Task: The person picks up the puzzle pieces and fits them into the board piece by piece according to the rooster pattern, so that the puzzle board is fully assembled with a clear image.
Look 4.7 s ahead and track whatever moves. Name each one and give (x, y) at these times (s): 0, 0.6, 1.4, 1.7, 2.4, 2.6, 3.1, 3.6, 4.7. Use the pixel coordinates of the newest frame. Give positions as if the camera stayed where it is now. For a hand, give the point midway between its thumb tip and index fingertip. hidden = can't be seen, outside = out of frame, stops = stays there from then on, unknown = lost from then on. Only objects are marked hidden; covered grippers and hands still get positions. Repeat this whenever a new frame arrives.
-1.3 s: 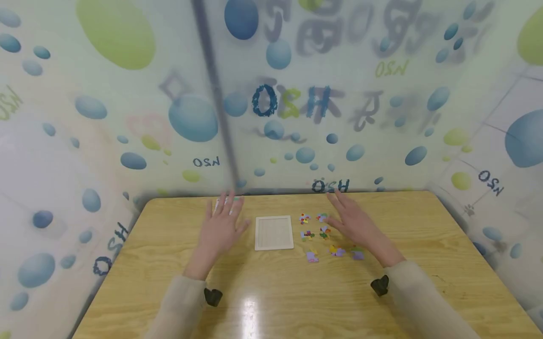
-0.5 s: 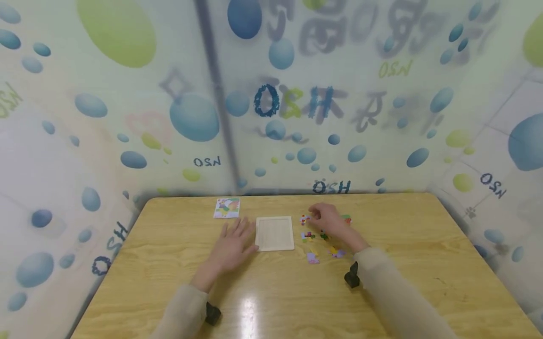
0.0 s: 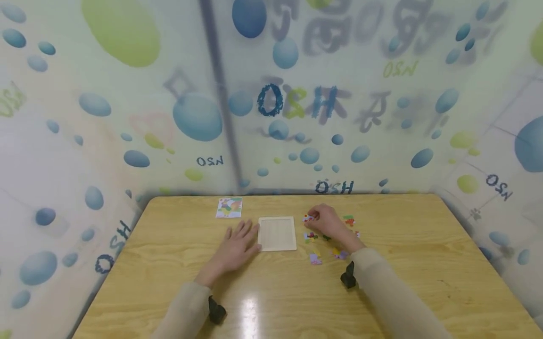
purple puzzle piece with rooster head: (307, 219) (305, 217) (284, 222) (276, 223) (268, 226) stops
right hand: (302, 220) (300, 220) (279, 220) (272, 222) (264, 224) stops

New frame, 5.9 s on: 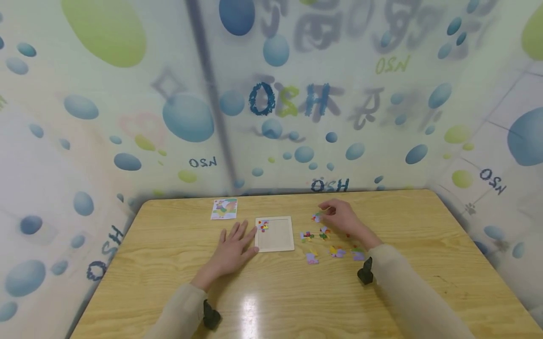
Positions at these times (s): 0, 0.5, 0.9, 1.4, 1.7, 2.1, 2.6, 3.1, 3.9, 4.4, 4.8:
lavender and teal puzzle piece: (316, 218) (317, 217) (317, 217) (317, 216) (316, 215) (307, 213) (282, 220) (273, 224) stops
right hand: (316, 212) (312, 215) (311, 217) (313, 217) (314, 215) (304, 212) (279, 217) (271, 220) (269, 221) stops

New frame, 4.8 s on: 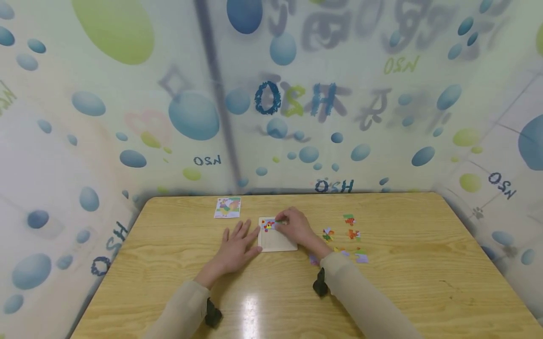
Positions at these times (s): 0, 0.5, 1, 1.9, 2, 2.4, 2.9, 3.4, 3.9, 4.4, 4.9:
green and red puzzle piece: (349, 219) (349, 219) (349, 219) (349, 219) (349, 219) (349, 219) (349, 218) (350, 218) (343, 214) (320, 218) (297, 222)
right hand: (271, 224) (270, 225) (272, 221) (319, 211) (326, 211) (345, 213) (345, 217) (345, 219) (340, 214) (317, 216) (293, 220)

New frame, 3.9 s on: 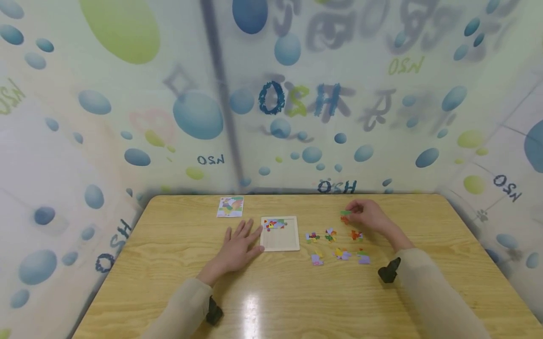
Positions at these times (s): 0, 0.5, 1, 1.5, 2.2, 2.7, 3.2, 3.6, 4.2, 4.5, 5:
green and red puzzle piece: (346, 215) (323, 218) (299, 222) (290, 223) stops
right hand: (342, 215) (320, 216) (296, 220) (287, 221) (285, 222) (284, 224) (283, 225) (286, 223) (308, 234) stops

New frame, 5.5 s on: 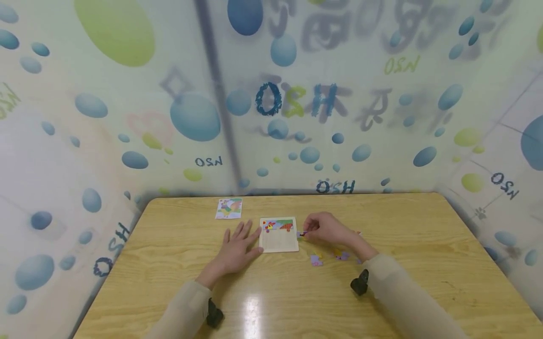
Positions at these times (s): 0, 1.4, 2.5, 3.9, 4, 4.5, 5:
light blue and dark red puzzle piece: (301, 234) (267, 232) stops
right hand: (301, 234) (266, 233) (263, 235) (263, 234) (264, 234) (264, 235) (288, 219)

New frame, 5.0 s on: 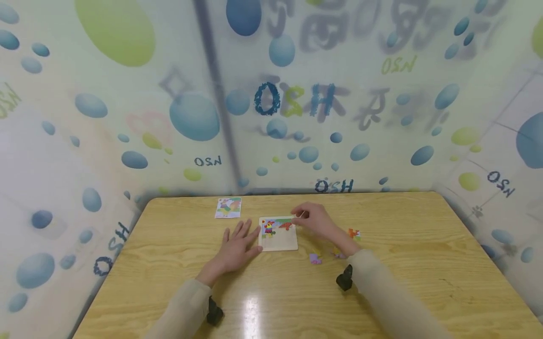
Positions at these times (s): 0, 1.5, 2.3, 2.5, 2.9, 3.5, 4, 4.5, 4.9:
dark green multicolored puzzle piece: hidden (325, 232) (292, 232) (284, 233) (277, 232) stops
right hand: (287, 218) (322, 232) (288, 228) (281, 228) (274, 226) (273, 228) (272, 228) (272, 227) (289, 221)

